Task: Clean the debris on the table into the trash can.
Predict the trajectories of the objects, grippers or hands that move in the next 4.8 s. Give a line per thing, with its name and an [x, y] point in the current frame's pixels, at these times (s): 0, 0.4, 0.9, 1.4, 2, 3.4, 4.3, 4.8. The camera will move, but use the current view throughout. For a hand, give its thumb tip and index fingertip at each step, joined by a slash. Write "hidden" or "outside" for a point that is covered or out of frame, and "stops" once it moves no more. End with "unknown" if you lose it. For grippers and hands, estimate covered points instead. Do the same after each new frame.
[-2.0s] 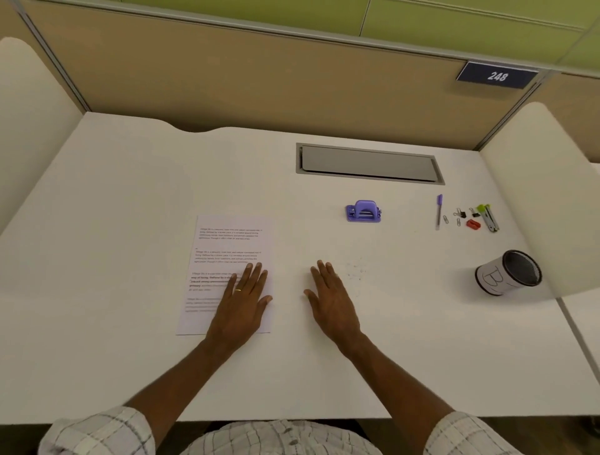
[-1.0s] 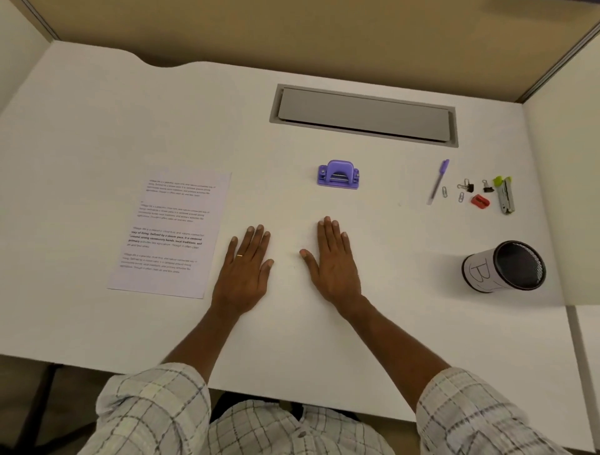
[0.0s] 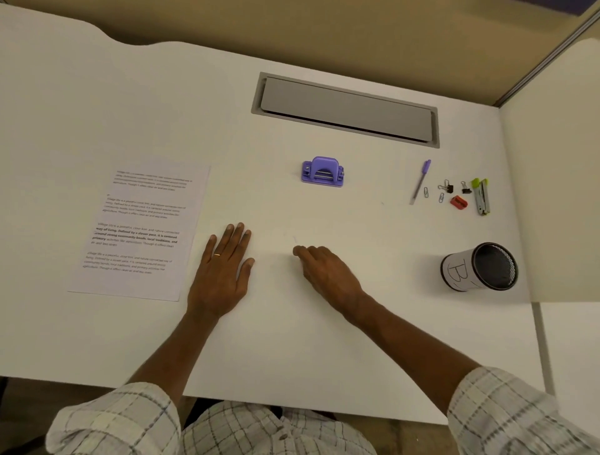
tiny white paper scraps: [296, 254] [310, 242] [426, 253] [502, 270] [488, 269] hidden hidden [304, 267]
right hand: [315, 266]/[301, 253] [311, 241]/[312, 235] [434, 254]/[432, 248] [514, 270]/[513, 263] [508, 274]/[500, 260] [271, 262]/[279, 232] [297, 280]/[307, 258] [314, 279]/[307, 270]

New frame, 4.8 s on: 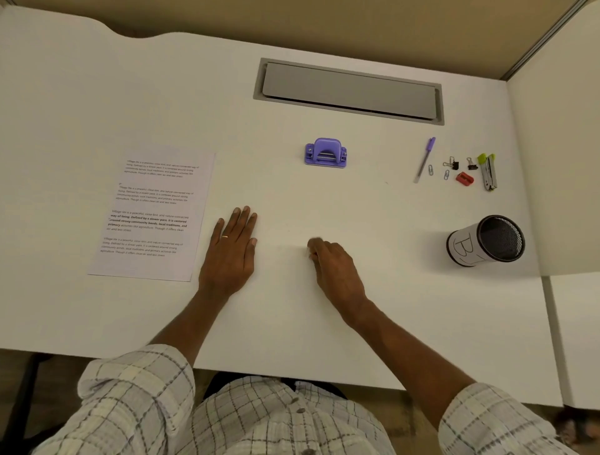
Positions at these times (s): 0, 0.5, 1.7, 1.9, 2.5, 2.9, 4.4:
tiny white paper scraps: [310, 249] [324, 243] [515, 236] [511, 236] [321, 245] [321, 245] [301, 251]
right hand: [319, 257]/[312, 249] [328, 240]/[342, 228] [521, 236]/[529, 227] [513, 236]/[522, 226] [519, 236]/[509, 223] [392, 258]/[400, 234] [311, 260]/[304, 246]

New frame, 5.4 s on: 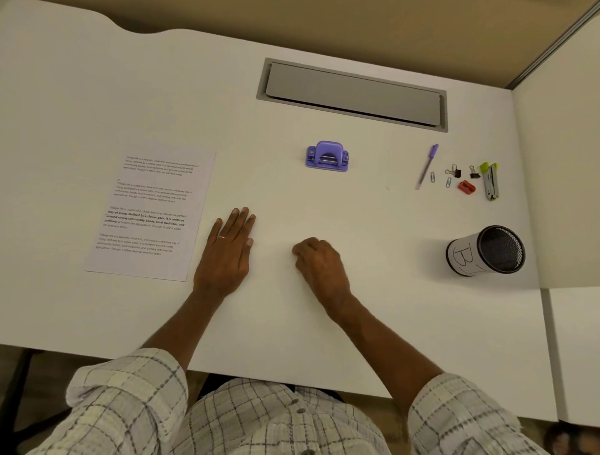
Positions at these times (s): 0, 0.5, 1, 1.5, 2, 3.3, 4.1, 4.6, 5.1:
tiny white paper scraps: [295, 253] [380, 225] [517, 243] [514, 245] [288, 243] hidden [290, 257] [350, 236] [520, 247]
right hand: [305, 258]/[298, 253] [391, 223]/[389, 215] [523, 243]/[521, 235] [525, 250]/[518, 240] [513, 244]/[506, 232] [297, 273]/[299, 240] [306, 263]/[296, 257] [353, 232]/[350, 227] [524, 246]/[520, 238]

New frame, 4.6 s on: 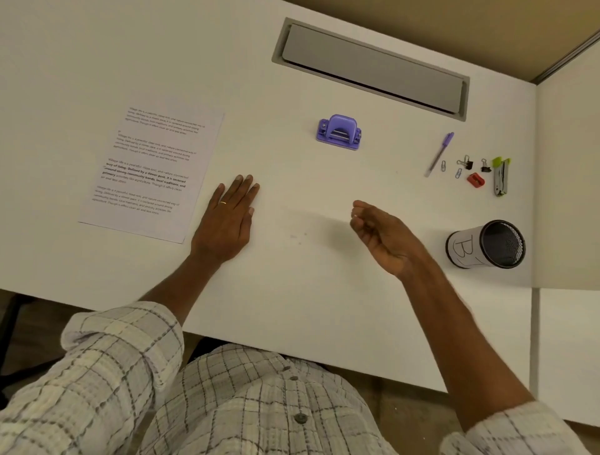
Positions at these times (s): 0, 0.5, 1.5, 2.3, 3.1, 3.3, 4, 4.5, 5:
tiny white paper scraps: [354, 215] [523, 243] [301, 245] hidden hidden hidden [305, 215] [446, 216] [524, 241]
right hand: [358, 211]/[355, 206] [527, 243]/[524, 235] [353, 257]/[365, 228] [295, 261]/[300, 232] [293, 235]/[288, 224] [292, 236]/[286, 232] [313, 213]/[308, 214] [459, 206]/[453, 206] [525, 240]/[523, 238]

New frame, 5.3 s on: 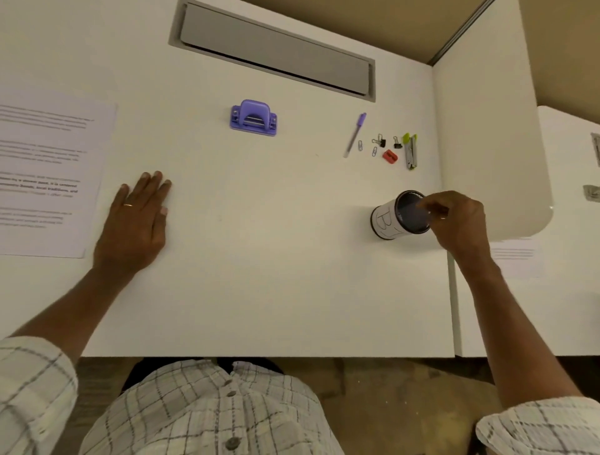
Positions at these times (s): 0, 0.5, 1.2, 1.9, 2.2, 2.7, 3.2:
tiny white paper scraps: hidden hidden hidden [214, 211] [255, 184] [414, 199] [421, 204]
right hand: [434, 214]/[422, 205] [245, 239]/[265, 206] [226, 219]/[225, 209] [225, 203]/[227, 208] [262, 183]/[253, 184] [423, 191]/[419, 190] [423, 204]/[424, 199]

